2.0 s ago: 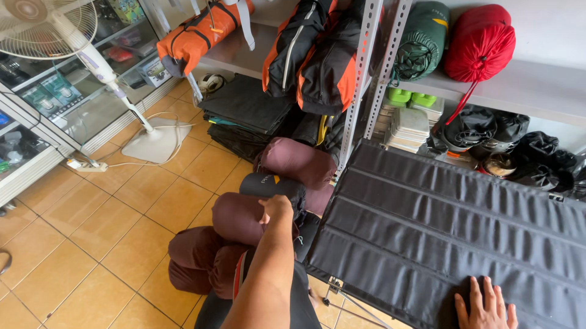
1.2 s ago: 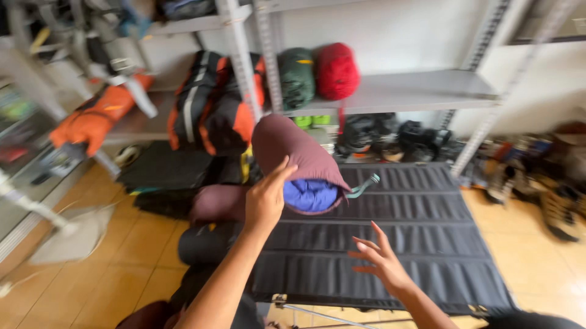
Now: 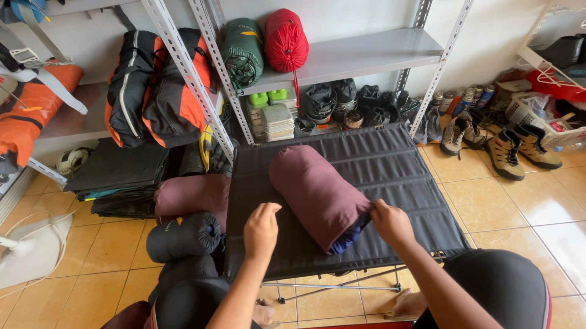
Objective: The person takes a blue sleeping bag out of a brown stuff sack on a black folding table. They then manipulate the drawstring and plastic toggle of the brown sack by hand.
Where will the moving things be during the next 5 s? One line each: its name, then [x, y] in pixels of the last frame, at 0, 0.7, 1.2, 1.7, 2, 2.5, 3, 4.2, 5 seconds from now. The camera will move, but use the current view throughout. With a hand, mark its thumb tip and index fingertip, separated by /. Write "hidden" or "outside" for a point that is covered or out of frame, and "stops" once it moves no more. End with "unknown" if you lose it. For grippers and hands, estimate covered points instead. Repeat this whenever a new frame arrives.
brown stuff sack: [318, 195] [314, 187] [311, 187] [306, 183] stops
blue sleeping bag: [349, 237] [323, 238] [326, 239] [318, 239] [317, 239] [323, 238] [322, 237] [318, 242] [327, 238]
left hand: [272, 209]/[279, 208] [290, 232]/[290, 193] [293, 227]/[294, 197] [319, 216]/[316, 218] [314, 216]/[314, 216] [316, 217]/[323, 214] [318, 223]/[323, 220] [323, 224]/[317, 212] [320, 228]/[316, 198]
right hand: [373, 213]/[376, 209] [360, 226]/[352, 210] [357, 228]/[360, 223] [319, 244]/[321, 220] [324, 240]/[329, 251] [336, 244]/[341, 253] [318, 250]/[326, 248] [325, 237]/[328, 230] [342, 211]/[342, 208]

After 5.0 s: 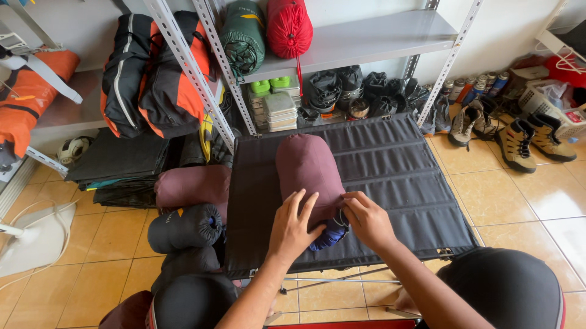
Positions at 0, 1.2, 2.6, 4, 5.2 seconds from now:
brown stuff sack: [309, 178] [308, 175] [315, 183] [329, 170] [288, 179]
blue sleeping bag: [328, 236] [322, 235] [340, 228] [362, 200] [338, 199]
left hand: [321, 225]/[317, 195] [301, 203]/[304, 199] [319, 213]/[320, 206] [341, 220]/[331, 192] [306, 203]/[312, 198]
right hand: [345, 208]/[344, 205] [312, 205]/[327, 194] [364, 217]/[369, 214] [382, 197]/[386, 196] [352, 198]/[363, 196]

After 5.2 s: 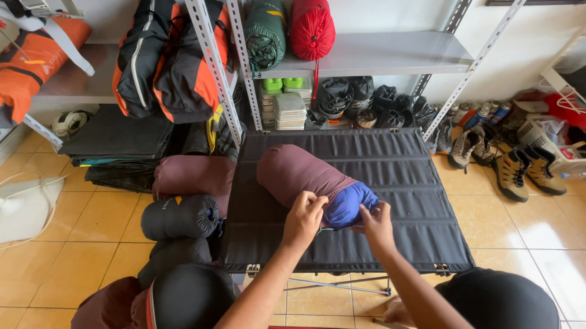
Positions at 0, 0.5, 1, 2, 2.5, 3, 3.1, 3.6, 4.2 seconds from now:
brown stuff sack: [300, 179] [302, 175] [329, 177] [336, 173] [336, 165] [340, 167] [340, 168] [348, 171] [343, 170]
blue sleeping bag: [349, 205] [348, 201] [361, 220] [343, 225] [331, 223] [327, 224] [326, 224] [345, 229] [356, 225]
left hand: [317, 205]/[325, 201] [321, 213]/[330, 192] [320, 208]/[321, 200] [327, 202]/[333, 196] [331, 183]/[329, 181] [327, 183]/[324, 180] [326, 180]/[323, 178] [327, 211]/[329, 189] [316, 198]/[322, 198]
right hand: [362, 206]/[372, 205] [343, 206]/[332, 196] [381, 216]/[385, 209] [345, 221]/[355, 200] [340, 221]/[330, 192] [333, 216]/[329, 210] [331, 216]/[329, 216] [353, 221]/[351, 207] [334, 217]/[328, 208]

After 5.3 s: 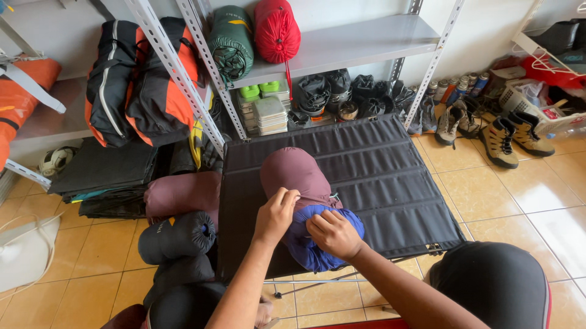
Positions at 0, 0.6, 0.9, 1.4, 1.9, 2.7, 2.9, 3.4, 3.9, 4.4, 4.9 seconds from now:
brown stuff sack: [296, 179] [302, 176] [307, 183] [315, 177] [313, 178] [296, 183] [297, 182] [298, 180] [291, 189] [287, 201] [291, 191]
blue sleeping bag: [321, 238] [329, 241] [335, 247] [316, 240] [348, 227] [332, 236] [333, 234] [329, 234] [324, 246] [339, 244] [332, 237]
left hand: [297, 197]/[297, 196] [311, 214]/[311, 202] [310, 237]/[318, 211] [281, 206]/[284, 204] [308, 225]/[307, 222] [306, 227]/[325, 210] [310, 223]/[320, 207] [298, 216]/[304, 202] [309, 219]/[309, 215] [318, 235]/[316, 215] [303, 214]/[302, 211]
right hand: [312, 228]/[314, 229] [329, 224]/[321, 206] [345, 228]/[333, 210] [326, 233]/[323, 231] [364, 219]/[348, 201] [351, 235]/[333, 207] [333, 225]/[317, 209] [332, 223]/[322, 217] [334, 229]/[319, 216] [346, 220]/[336, 205] [350, 226]/[345, 203]

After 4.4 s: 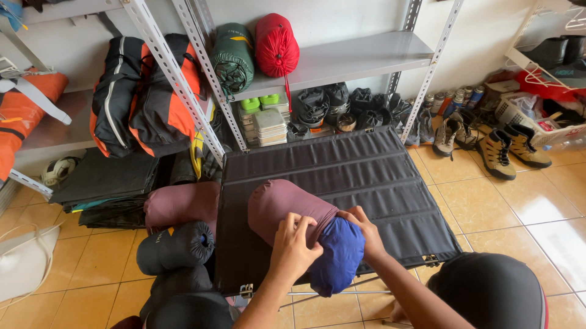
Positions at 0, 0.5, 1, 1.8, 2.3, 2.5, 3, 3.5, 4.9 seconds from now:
brown stuff sack: [286, 211] [289, 201] [294, 200] [292, 202] [291, 196] [295, 189] [287, 198] stops
blue sleeping bag: [336, 254] [330, 247] [339, 245] [348, 221] [352, 212] [351, 204] [333, 236] [342, 232] [336, 240]
left hand: [315, 244]/[314, 225] [301, 223]/[300, 221] [310, 233]/[310, 227] [317, 236]/[310, 211] [315, 231]/[304, 221] [310, 233]/[301, 217] [319, 220]/[304, 213] [321, 202]/[316, 199] [296, 224]/[301, 217]
right hand: [344, 230]/[334, 215] [347, 236]/[342, 213] [311, 263]/[337, 212] [355, 217]/[359, 188] [321, 227]/[314, 202] [339, 225]/[326, 191] [325, 228]/[332, 206] [312, 246]/[333, 204] [336, 219]/[343, 215]

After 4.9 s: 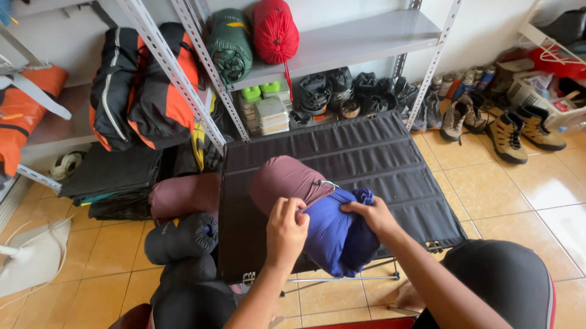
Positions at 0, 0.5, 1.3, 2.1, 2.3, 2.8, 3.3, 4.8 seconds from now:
brown stuff sack: [288, 185] [300, 190] [293, 187] [273, 199] [278, 194] [281, 191] [278, 207] [281, 197]
blue sleeping bag: [339, 230] [356, 227] [344, 222] [337, 222] [339, 220] [339, 214] [342, 229] [347, 225]
left hand: [298, 215]/[302, 207] [325, 226]/[325, 204] [287, 205]/[288, 197] [300, 210]/[298, 199] [311, 218]/[298, 200] [305, 216]/[302, 209] [292, 206]/[291, 204] [307, 208]/[302, 204]
right hand: [339, 208]/[346, 204] [363, 199]/[367, 189] [337, 241]/[334, 213] [342, 199]/[342, 185] [338, 201]/[336, 183] [332, 233]/[322, 195] [346, 219]/[342, 199] [327, 235]/[326, 197]

